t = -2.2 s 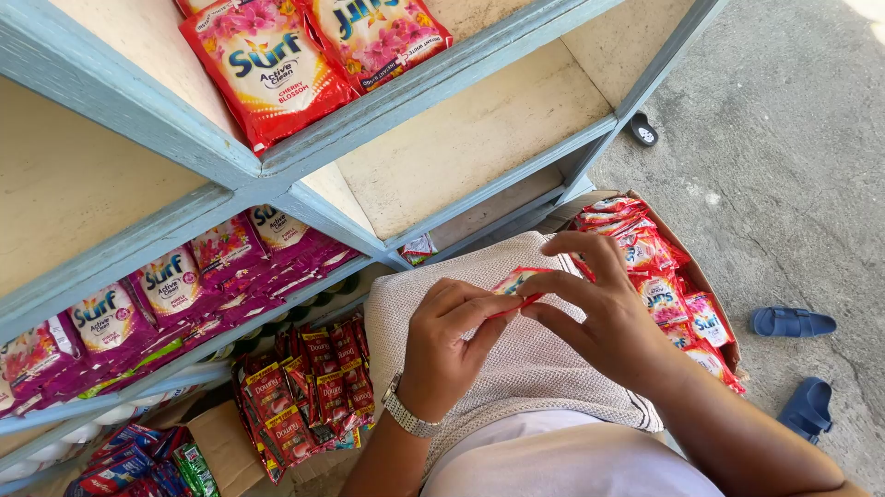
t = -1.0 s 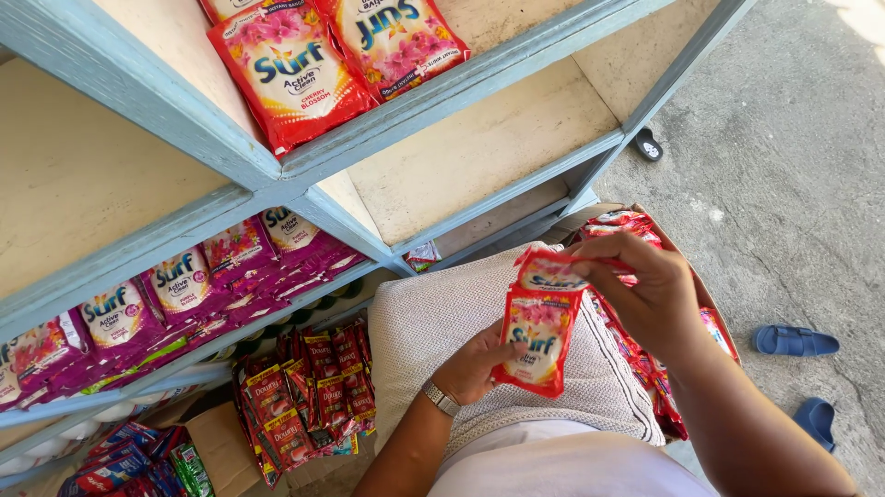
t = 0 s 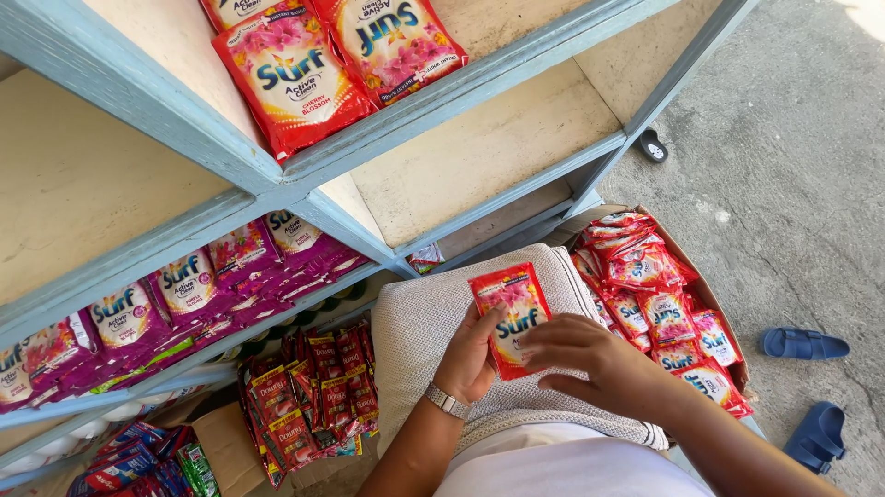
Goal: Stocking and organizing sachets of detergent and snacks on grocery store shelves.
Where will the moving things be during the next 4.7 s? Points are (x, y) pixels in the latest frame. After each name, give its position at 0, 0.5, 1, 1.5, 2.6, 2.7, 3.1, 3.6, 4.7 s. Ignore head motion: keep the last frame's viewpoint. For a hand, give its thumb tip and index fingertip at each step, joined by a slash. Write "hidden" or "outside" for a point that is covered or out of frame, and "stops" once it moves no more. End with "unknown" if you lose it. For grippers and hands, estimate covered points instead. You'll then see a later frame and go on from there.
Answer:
red Surf detergent sachet strip: (513, 319) (525, 312) (512, 318) (517, 297) outside outside (475, 9) (474, 16) (477, 31)
left hand: (497, 306)/(506, 297) (520, 320)/(514, 294) (492, 297)/(501, 289) (497, 264)/(501, 267) outside outside outside outside (502, 81)/outside
right hand: (540, 388)/(526, 369) (545, 316)/(528, 289) (527, 333)/(524, 304) (548, 320)/(541, 284) outside outside (498, 34)/outside (490, 53)/(511, 2) (494, 78)/(504, 12)

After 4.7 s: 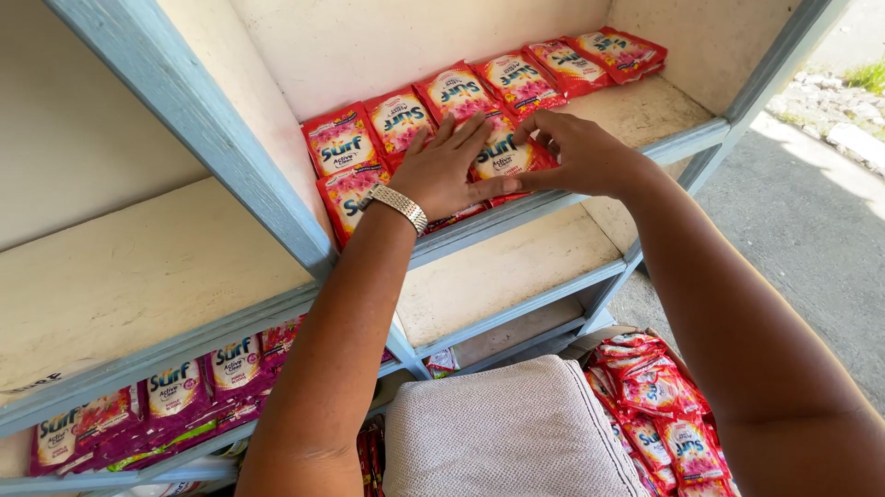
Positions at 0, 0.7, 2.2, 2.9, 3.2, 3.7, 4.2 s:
red Surf detergent sachet strip: (499, 155) (518, 152) hidden hidden hidden hidden hidden
red Surf detergent sachet strip: (690, 446) (690, 446) (690, 446) (690, 446) (674, 407) (660, 418) (648, 391)
left hand: (518, 192)/(491, 121) (538, 156)/(509, 107) (537, 204)/(549, 187) (563, 410)/(569, 397) (555, 409)/(559, 396) (560, 420)/(566, 407) (558, 417)/(563, 403)
right hand: (512, 189)/(521, 142) (545, 170)/(527, 135) (580, 280)/(570, 238) (670, 421)/(704, 403) (670, 431)/(695, 413) (656, 427)/(676, 428) (650, 397)/(669, 404)

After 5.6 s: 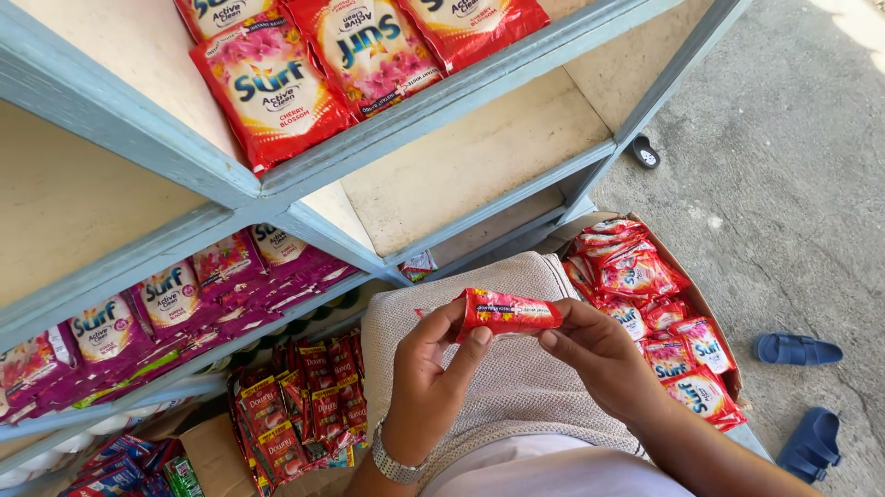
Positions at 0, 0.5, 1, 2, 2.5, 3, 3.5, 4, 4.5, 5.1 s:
red Surf detergent sachet strip: (506, 313) (505, 317) (498, 329) (511, 338) (475, 323) (513, 315) (516, 319) (499, 334) (483, 337) (474, 326)
left hand: (486, 333)/(484, 303) (495, 341)/(482, 305) (491, 341)/(476, 295) (503, 352)/(504, 330) (449, 316)/(457, 304) (506, 349)/(498, 322) (531, 378)/(542, 361) (523, 359)/(527, 331) (465, 318)/(515, 315) (467, 321)/(491, 312)
right hand: (547, 338)/(534, 321) (553, 327)/(549, 277) (550, 332)/(540, 302) (525, 346)/(533, 317) (535, 332)/(533, 315) (588, 293)/(587, 288) (572, 234)/(573, 230) (530, 279)/(529, 267) (522, 336)/(513, 323) (521, 374)/(510, 360)

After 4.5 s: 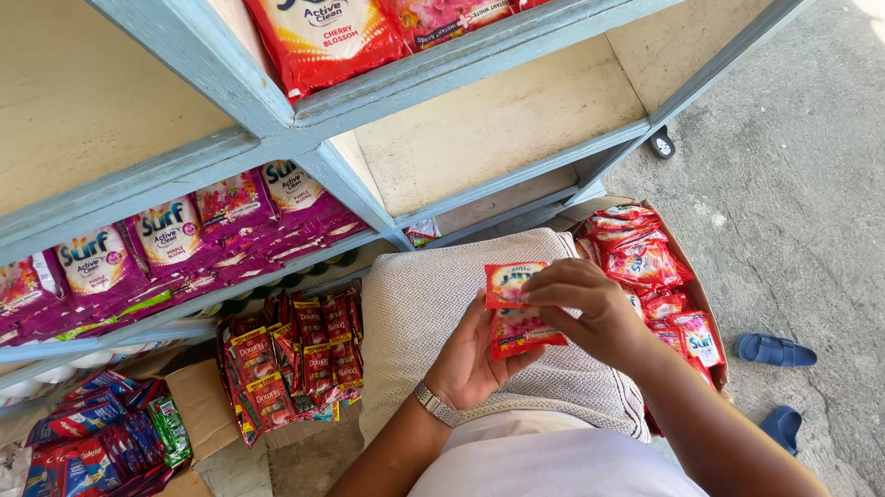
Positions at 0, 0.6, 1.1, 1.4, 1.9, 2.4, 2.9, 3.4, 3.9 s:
red Surf detergent sachet strip: (520, 308) (507, 295) (501, 293) (497, 297) (518, 311) (511, 310) (509, 307) (508, 312) (503, 324)
left hand: (478, 290)/(526, 293) (479, 293)/(501, 287) (485, 298)/(490, 278) (486, 302)/(486, 278) (513, 320)/(504, 292) (506, 317)/(503, 289) (507, 322)/(502, 300) (509, 326)/(503, 291) (472, 296)/(484, 294)
right hand: (537, 314)/(530, 300) (530, 352)/(522, 337) (521, 359)/(513, 344) (522, 338)/(529, 290) (539, 297)/(525, 280) (528, 315)/(522, 294) (528, 318)/(533, 279) (551, 294)/(543, 298) (522, 323)/(514, 291)

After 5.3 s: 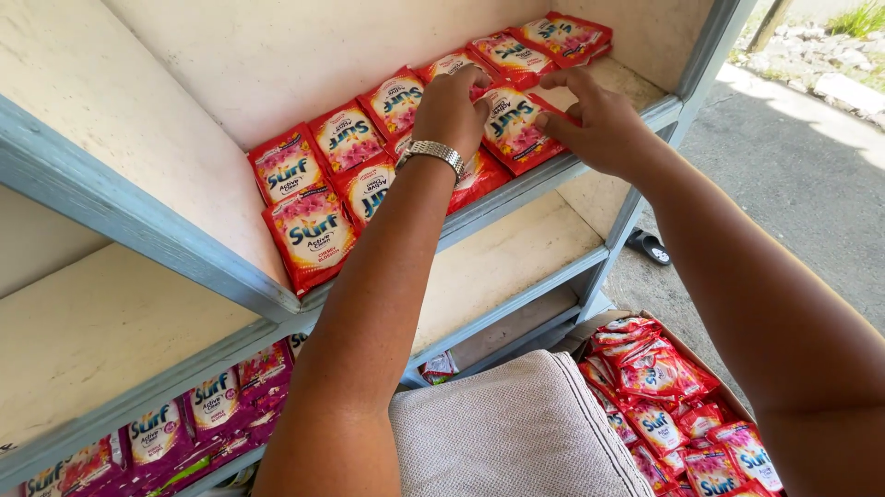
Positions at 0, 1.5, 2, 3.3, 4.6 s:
left hand: (493, 101)/(487, 80) (545, 148)/(509, 94) (546, 149)/(511, 95) (541, 244)/(546, 211) (492, 409)/(491, 392)
right hand: (535, 120)/(547, 85) (557, 134)/(529, 92) (561, 128)/(540, 89) unknown

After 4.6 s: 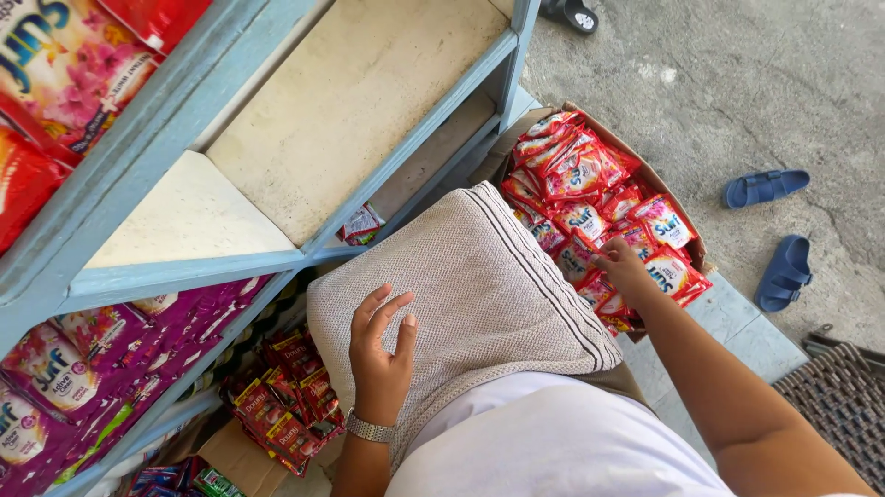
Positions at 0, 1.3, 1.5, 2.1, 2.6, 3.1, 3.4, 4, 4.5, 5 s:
red Surf detergent sachet strip: (629, 246) (426, 308) (410, 304) (392, 328) (387, 335) (386, 337) (380, 347) (383, 350) (410, 287) (425, 301)
left hand: (414, 315)/(411, 296) (391, 323)/(422, 297) (387, 333)/(372, 297) (380, 363)/(381, 333) (384, 364)/(376, 348) (366, 379)/(336, 346) (375, 357)/(366, 333) (366, 356)/(360, 336) (345, 330)/(413, 310) (419, 362)/(433, 332)
right hand: (592, 256)/(599, 252) (472, 300)/(470, 293) (457, 307)/(455, 300) (431, 334)/(419, 304) (426, 343)/(421, 336) (425, 332)/(420, 327) (397, 358)/(386, 324) (402, 373)/(397, 348) (419, 285)/(409, 268) (424, 249)/(419, 253)

